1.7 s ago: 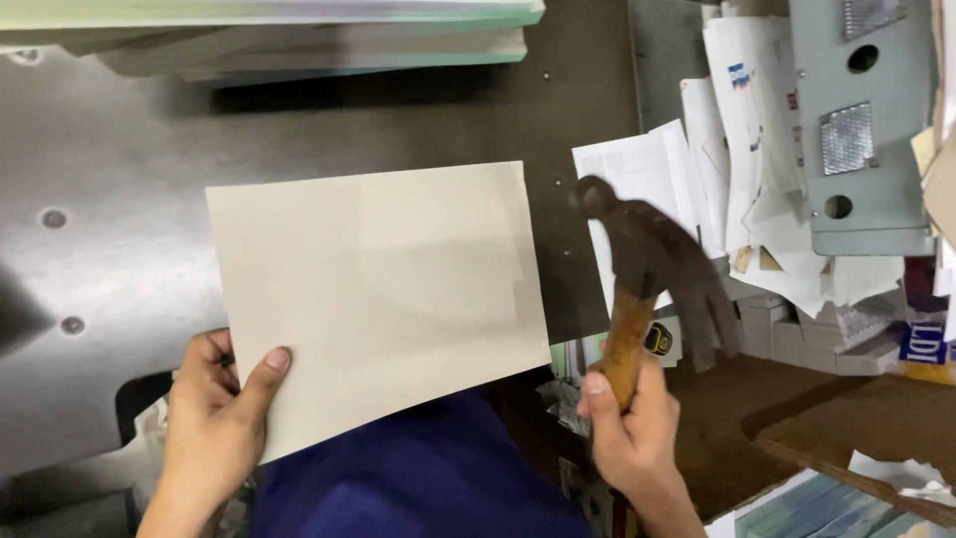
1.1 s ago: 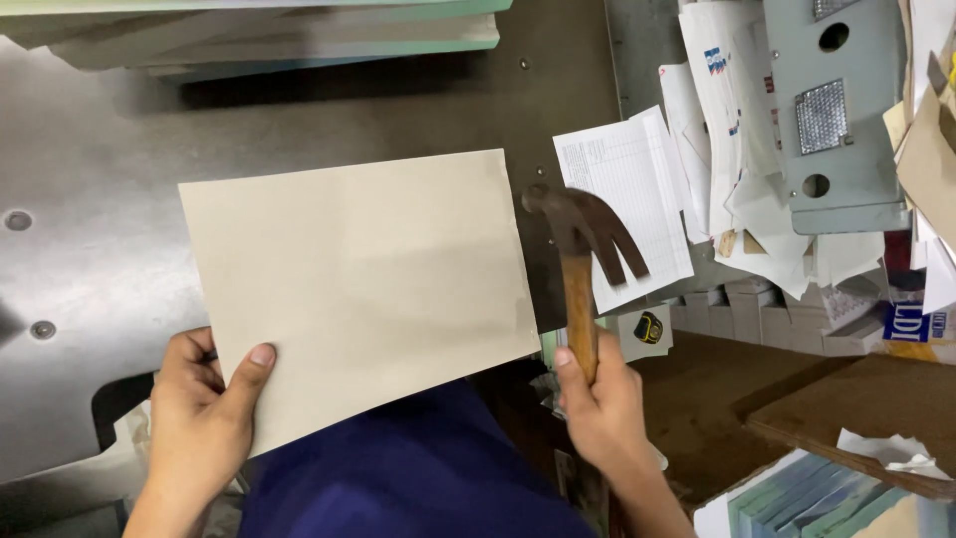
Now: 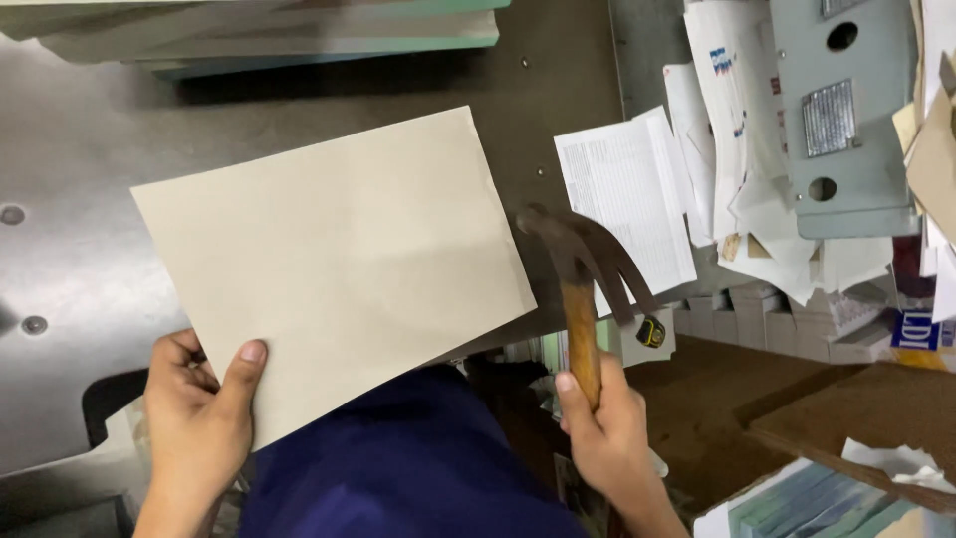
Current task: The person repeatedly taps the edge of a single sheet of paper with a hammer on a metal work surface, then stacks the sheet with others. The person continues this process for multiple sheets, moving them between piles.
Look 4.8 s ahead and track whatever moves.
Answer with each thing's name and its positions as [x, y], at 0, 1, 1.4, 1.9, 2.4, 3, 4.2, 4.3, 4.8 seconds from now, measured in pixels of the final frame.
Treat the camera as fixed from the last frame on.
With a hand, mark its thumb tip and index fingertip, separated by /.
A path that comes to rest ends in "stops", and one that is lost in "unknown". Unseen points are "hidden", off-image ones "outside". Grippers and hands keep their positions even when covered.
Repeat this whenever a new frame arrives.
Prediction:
claw hammer with wooden handle: [580, 314] [603, 360] [605, 356] [603, 254] [585, 229] [594, 169] [574, 228] [577, 233] [596, 249]
cream paper pad with green edge: [344, 266] [339, 260] [350, 251] [376, 245] outside outside stops
cream paper pad with green edge: hidden hidden hidden outside outside outside [278, 265] [352, 256] [409, 264]
left hand: [254, 339]/[224, 334] [253, 342]/[218, 336] [261, 331]/[236, 322] [256, 304]/[246, 234] unknown
right hand: [562, 373]/[570, 354] [584, 425]/[587, 404] [586, 415]/[588, 399] [574, 302]/[569, 290] [561, 270]/[551, 263] [572, 227]/[564, 222] [559, 256]/[551, 253] [561, 264]/[553, 261] [575, 289]/[577, 280]

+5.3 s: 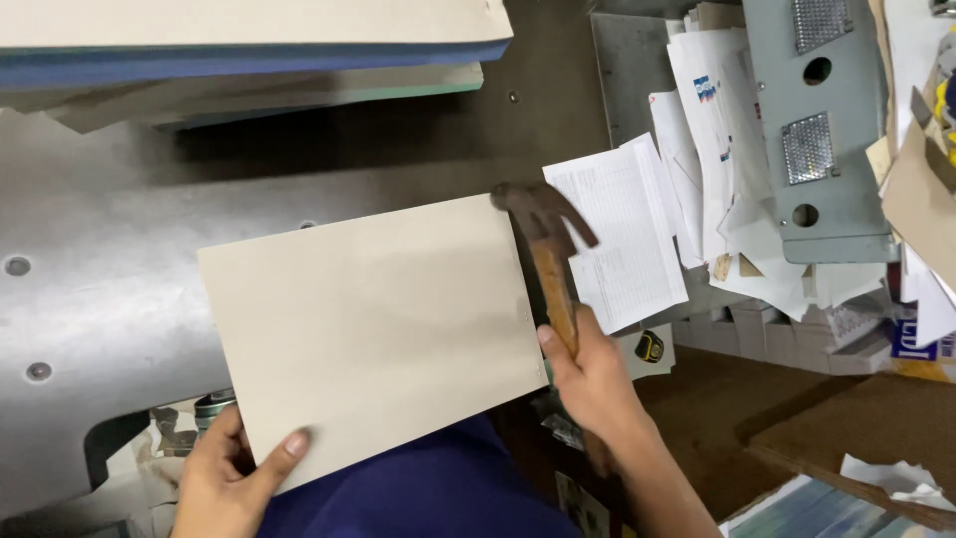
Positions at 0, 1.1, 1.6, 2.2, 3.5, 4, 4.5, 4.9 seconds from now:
claw hammer with wooden handle: [557, 296] [564, 320] [598, 365] [574, 355] [575, 396] [586, 344] [564, 274] [583, 228]
cream paper pad with green edge: [379, 332] [364, 324] [366, 319] [364, 312] [349, 310] [342, 352] outside outside
left hand: [296, 435]/[273, 407] [273, 409]/[283, 391] [275, 405]/[285, 387] [278, 405]/[288, 386] [275, 402]/[296, 396] [261, 448]/[265, 410] unknown
right hand: [558, 333]/[565, 322] [549, 378]/[552, 377] [568, 418]/[569, 409] [556, 414]/[560, 401] [570, 446]/[576, 424] [565, 395]/[564, 371] [546, 309]/[539, 293] [561, 269]/[553, 256]

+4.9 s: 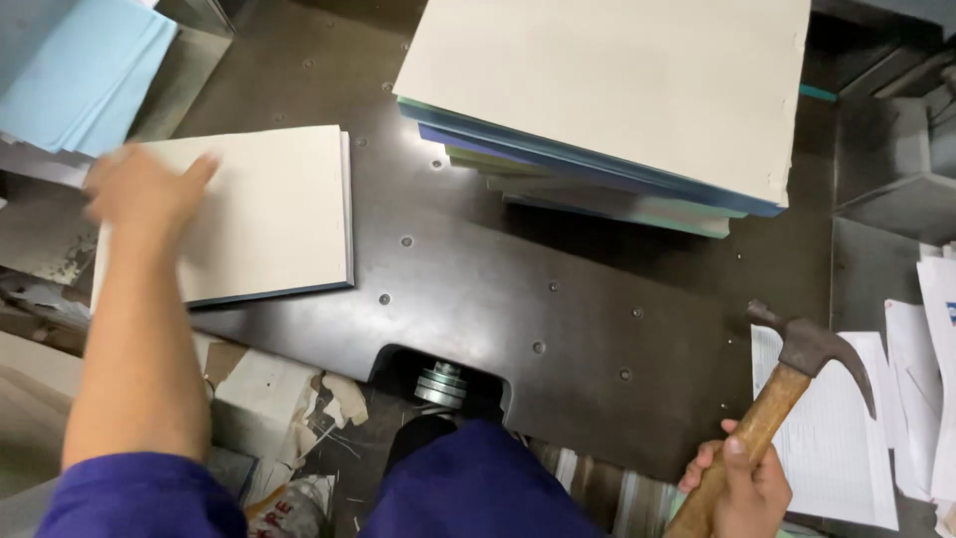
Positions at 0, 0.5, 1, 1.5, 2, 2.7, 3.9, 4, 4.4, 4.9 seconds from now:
claw hammer with wooden handle: [768, 415] [730, 399] [733, 397] [750, 465] [693, 441] [702, 443] [688, 504] [685, 492] outside outside
cream paper pad: [239, 214] [212, 215] [254, 256] [544, 354] [547, 368] [536, 361] [533, 365] [535, 363] [538, 357] [537, 365]
left hand: [215, 157]/[142, 154] [110, 198]/[54, 205] [135, 230]/[114, 240] [439, 328]/[423, 327] [473, 356]/[445, 338] [467, 356]/[445, 341] stops
right hand: [734, 440]/[726, 427] [707, 419]/[697, 412] [708, 419]/[700, 409] [719, 485]/[716, 472] [664, 470]/[665, 477] [670, 479]/[671, 488] [653, 526]/[659, 521] [651, 531]/[656, 529] outside outside

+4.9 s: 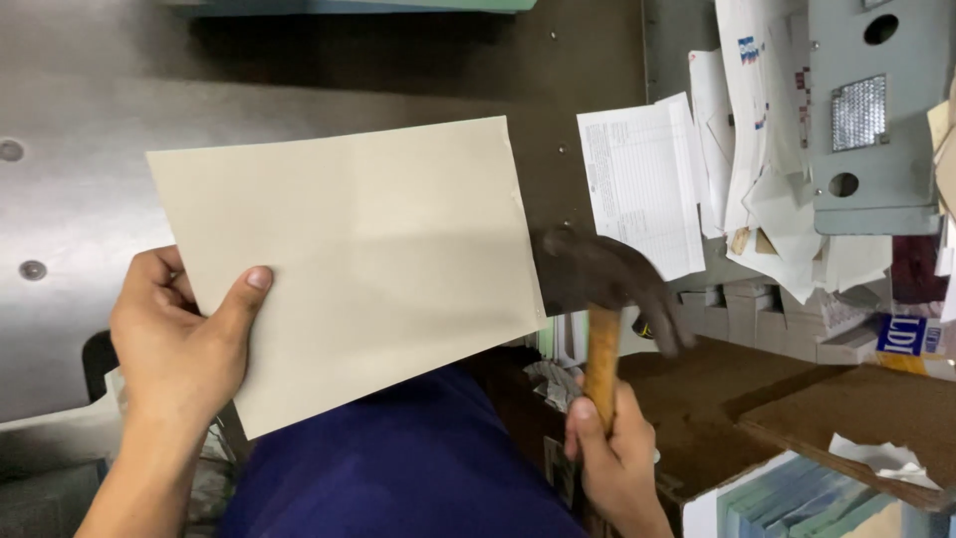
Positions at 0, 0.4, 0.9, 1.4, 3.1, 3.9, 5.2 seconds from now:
claw hammer with wooden handle: [602, 347] [589, 348] [621, 352] [609, 342] [543, 194] [525, 199] [570, 166]
cream paper pad: [358, 262] [355, 263] [327, 232] [336, 241] outside stops
cream paper pad with blue edge: hidden hidden hidden hidden outside [99, 228] [295, 229]
left hand: [256, 268]/[205, 264] [255, 269]/[206, 263] [236, 270]/[184, 270] [243, 270]/[190, 266] outside [94, 295]/outside [344, 337]/[397, 268]
right hand: [571, 400]/[571, 386] [568, 391]/[567, 375] [599, 388]/[601, 378] [584, 381]/[591, 386] [533, 194]/[518, 191] [499, 197]/[498, 182] [545, 162]/[552, 169]

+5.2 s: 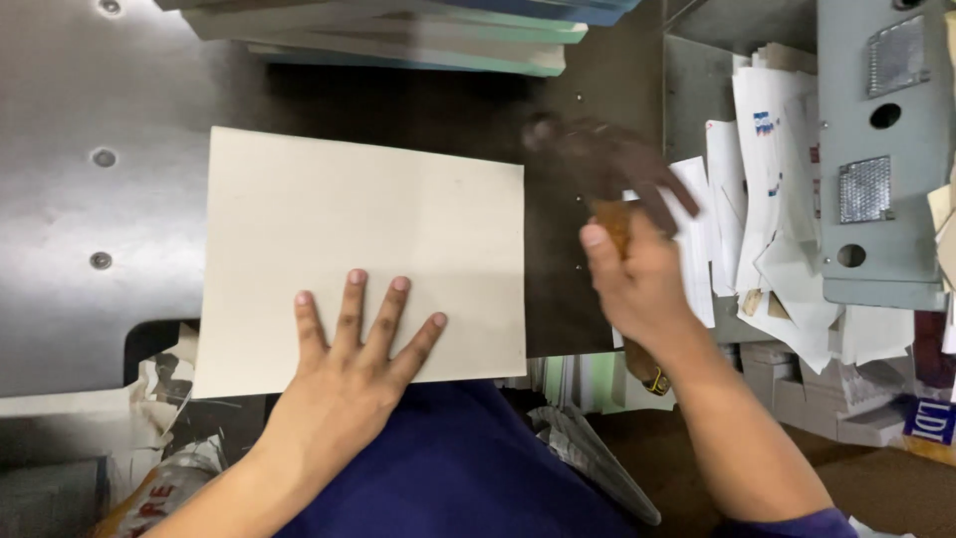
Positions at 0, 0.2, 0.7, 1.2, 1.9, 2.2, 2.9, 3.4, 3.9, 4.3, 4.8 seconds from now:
claw hammer with wooden handle: [615, 232] [610, 230] [600, 246] [618, 267] [647, 299] [628, 323] [630, 392] [628, 331] [591, 296] [601, 232] [626, 190]
cream paper pad with blue edge: [366, 265] [367, 261] [369, 261] [366, 254] [368, 247] [366, 249] [368, 249] [380, 283] hidden hidden hidden
left hand: [389, 367]/[446, 308] [399, 377]/[438, 305] [432, 390]/[449, 269] [437, 383]/[446, 259] [436, 372]/[445, 255] [433, 373]/[446, 254] [434, 370]/[445, 252] [345, 387]/[370, 336] unknown
right hand: [593, 226]/[597, 232] [583, 232]/[597, 236] [579, 236]/[596, 241] [585, 275]/[595, 278] [626, 312]/[624, 328] [597, 332]/[608, 332] [599, 396]/[601, 380] [622, 351]/[628, 369] [599, 312]/[588, 323] [592, 200]/[605, 201] [619, 114]/[658, 100]

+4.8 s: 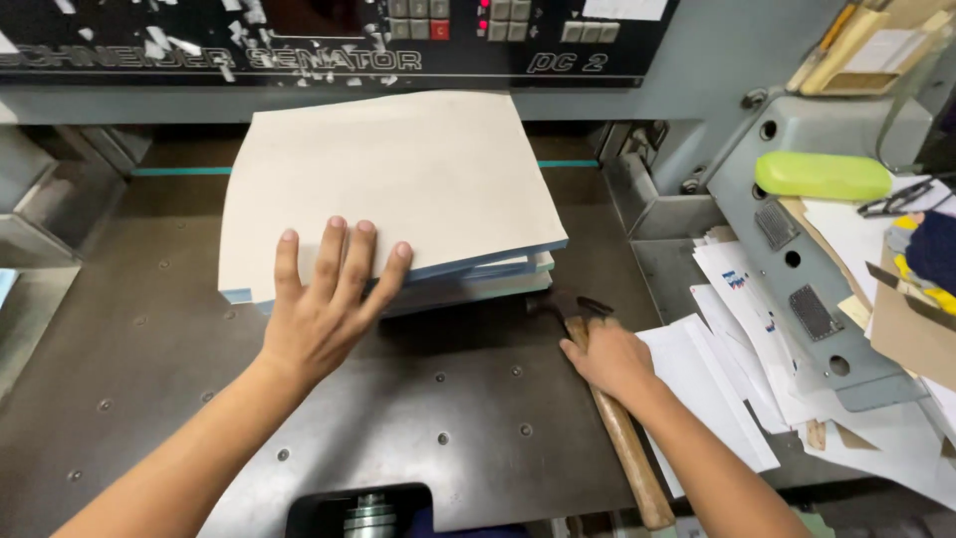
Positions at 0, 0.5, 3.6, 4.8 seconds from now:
claw hammer with wooden handle: [605, 392] [604, 452] hidden hidden
cream paper pad with blue edge: [391, 191] [368, 186] outside outside
stack of pastel-edged paper pads: [456, 288] [376, 291] hidden outside
left hand: [374, 277]/[394, 235] [165, 177]/[222, 194] outside outside
right hand: [568, 343]/[596, 330] [505, 288]/[508, 221] outside unknown

